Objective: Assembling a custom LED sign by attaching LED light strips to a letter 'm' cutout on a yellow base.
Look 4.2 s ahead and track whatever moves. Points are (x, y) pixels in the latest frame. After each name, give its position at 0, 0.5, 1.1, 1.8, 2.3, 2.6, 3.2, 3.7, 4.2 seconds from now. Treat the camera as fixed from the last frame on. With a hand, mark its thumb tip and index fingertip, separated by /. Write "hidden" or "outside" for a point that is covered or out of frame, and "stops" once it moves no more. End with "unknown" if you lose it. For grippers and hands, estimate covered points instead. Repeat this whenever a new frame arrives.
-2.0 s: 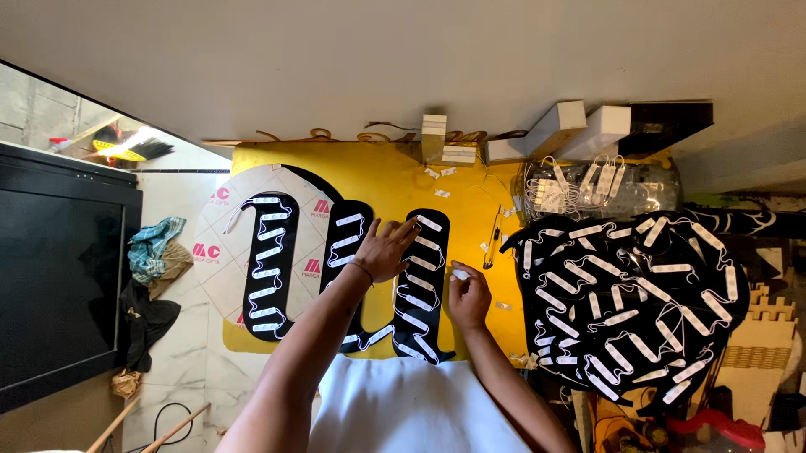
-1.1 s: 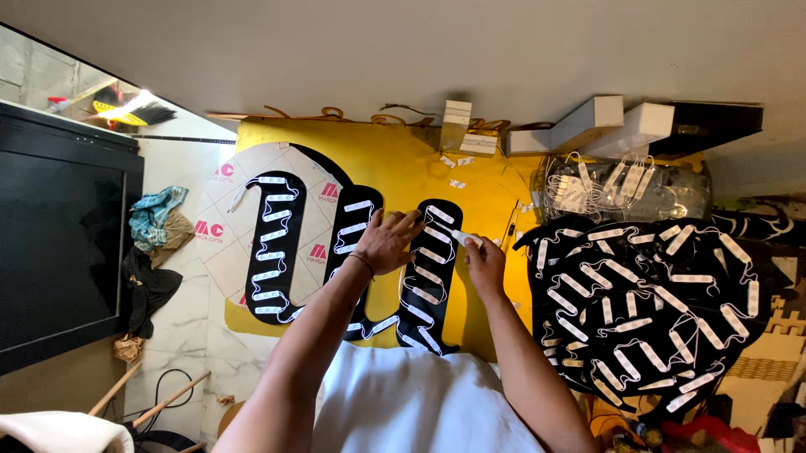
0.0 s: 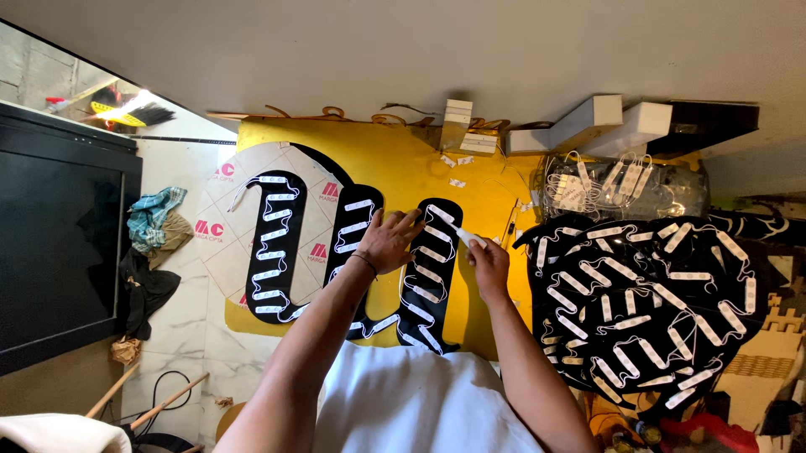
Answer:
small white glue bottle with thin nozzle: (469, 239) (484, 282) (476, 282) stops
left hand: (413, 257)/(425, 223) (411, 256)/(424, 223) (411, 258)/(423, 223) (411, 256)/(421, 222) (412, 243)/(420, 223) stops
right hand: (472, 242)/(467, 248) (475, 284)/(480, 275) stops

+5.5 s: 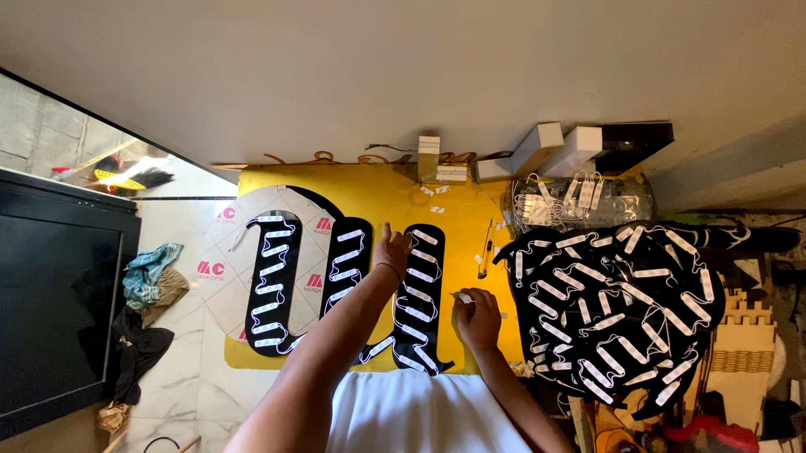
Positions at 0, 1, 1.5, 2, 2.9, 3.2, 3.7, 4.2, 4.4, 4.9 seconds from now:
small white glue bottle with thin nozzle: (465, 298) (466, 295) (474, 277) stops
left hand: (401, 265)/(409, 248) (393, 287)/(389, 256) (394, 336)/(391, 305) (413, 317)/(409, 286) (426, 311)/(433, 278) (429, 308)/(437, 276) (432, 307)/(435, 278) (437, 316)/(430, 281) stops
right hand: (460, 298)/(463, 290) (461, 295)/(464, 289) (466, 281)/(474, 269) (435, 294)/(445, 277) (437, 291)/(441, 257) (438, 298)/(454, 256) (441, 297)/(441, 263) (439, 295)/(444, 255) stops

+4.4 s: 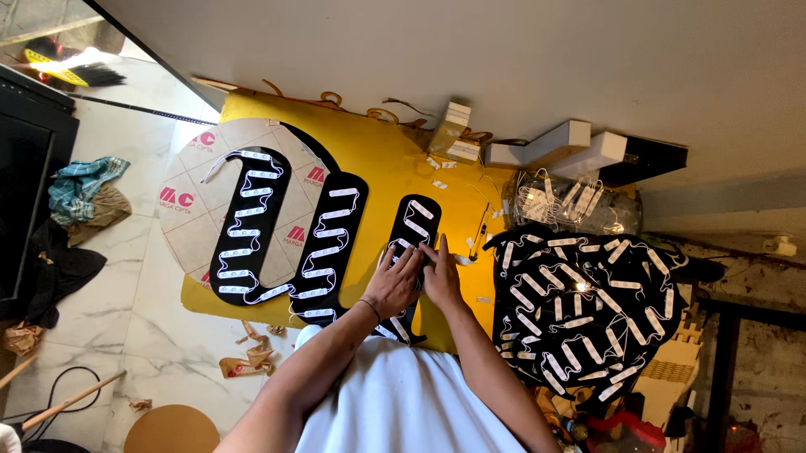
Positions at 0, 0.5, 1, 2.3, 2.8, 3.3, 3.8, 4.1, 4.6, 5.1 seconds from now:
small white glue bottle with thin nozzle: (462, 260) (462, 260) hidden (456, 276) (465, 275) (459, 270) (457, 266) (457, 267) (468, 281) (466, 282)
left hand: (421, 292)/(423, 256) (424, 290)/(424, 261) (425, 282)/(426, 256) (411, 272)/(426, 250) (407, 270)/(426, 250) stops
right hand: (428, 271)/(444, 234) (431, 269)/(441, 231) (425, 263)/(431, 231) (452, 278)/(455, 272) (457, 278)/(461, 271) (449, 269)/(455, 262) (450, 266)/(454, 259) (450, 266)/(454, 260) (460, 285)/(467, 278) (459, 285)/(466, 278)

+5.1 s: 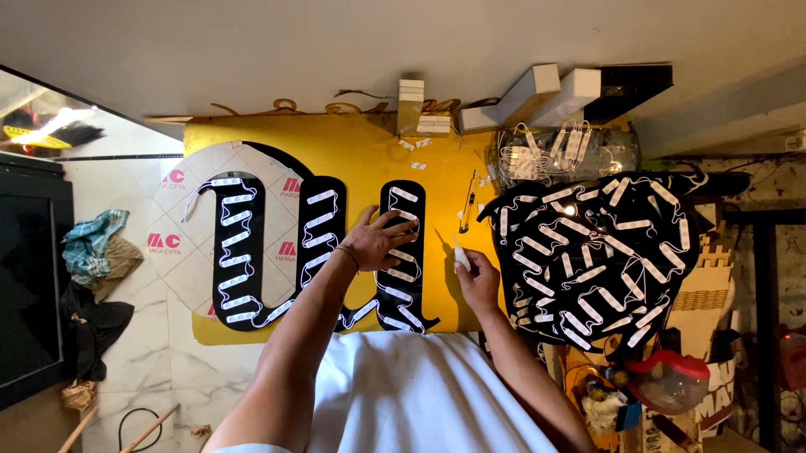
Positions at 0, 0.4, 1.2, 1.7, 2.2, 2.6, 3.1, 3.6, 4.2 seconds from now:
small white glue bottle with thin nozzle: (462, 258) (459, 259) (458, 259) (454, 255) (453, 255) (452, 255) (466, 247) (462, 239) (460, 239)
right hand: (456, 262)/(462, 254) (452, 263)/(458, 255) (451, 262)/(456, 254) (448, 256)/(453, 248) (447, 256)/(451, 248) (446, 256)/(449, 247) (461, 250)/(470, 241) (455, 244)/(462, 233) (425, 253)/(421, 232)

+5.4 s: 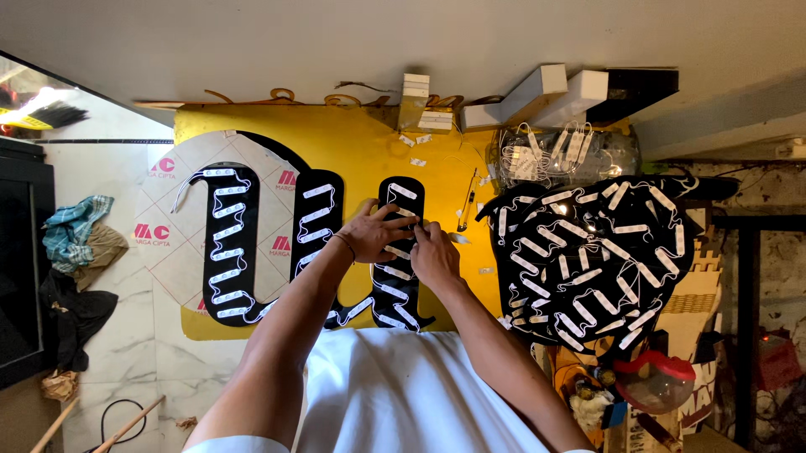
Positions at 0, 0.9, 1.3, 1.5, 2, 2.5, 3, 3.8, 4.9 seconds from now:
left hand: (394, 255)/(412, 234) (394, 255)/(412, 234) (394, 256)/(412, 234) (392, 256)/(412, 234) (391, 255)/(412, 233) (390, 252)/(413, 233) (391, 252)/(412, 233) (401, 259)/(411, 234) (294, 337)/(283, 318)
right hand: (416, 245)/(416, 228) (417, 245)/(415, 227) (417, 245)/(415, 227) (418, 243)/(416, 226) (416, 244)/(415, 226) (419, 247)/(418, 225) (444, 289)/(443, 272) (418, 253)/(421, 215) (409, 254)/(406, 227)

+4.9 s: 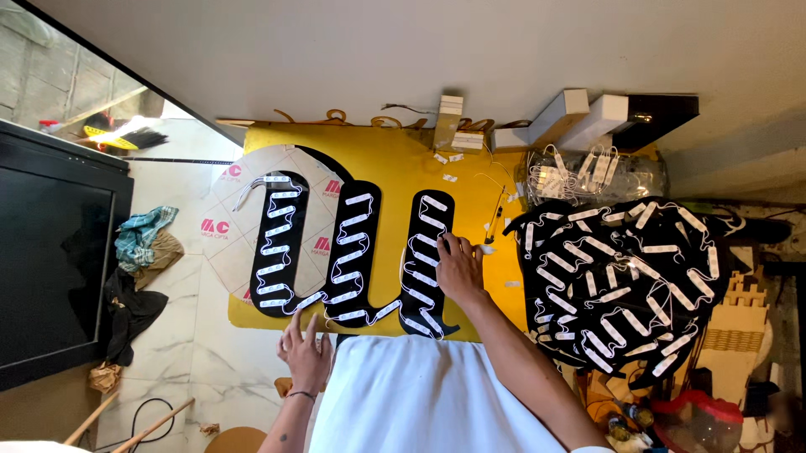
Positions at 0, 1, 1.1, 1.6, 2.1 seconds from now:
left hand: (327, 335)/(319, 316) (291, 361)/(276, 349) (287, 366)/(273, 356) (309, 396)/(305, 390) (291, 369)/(291, 364)

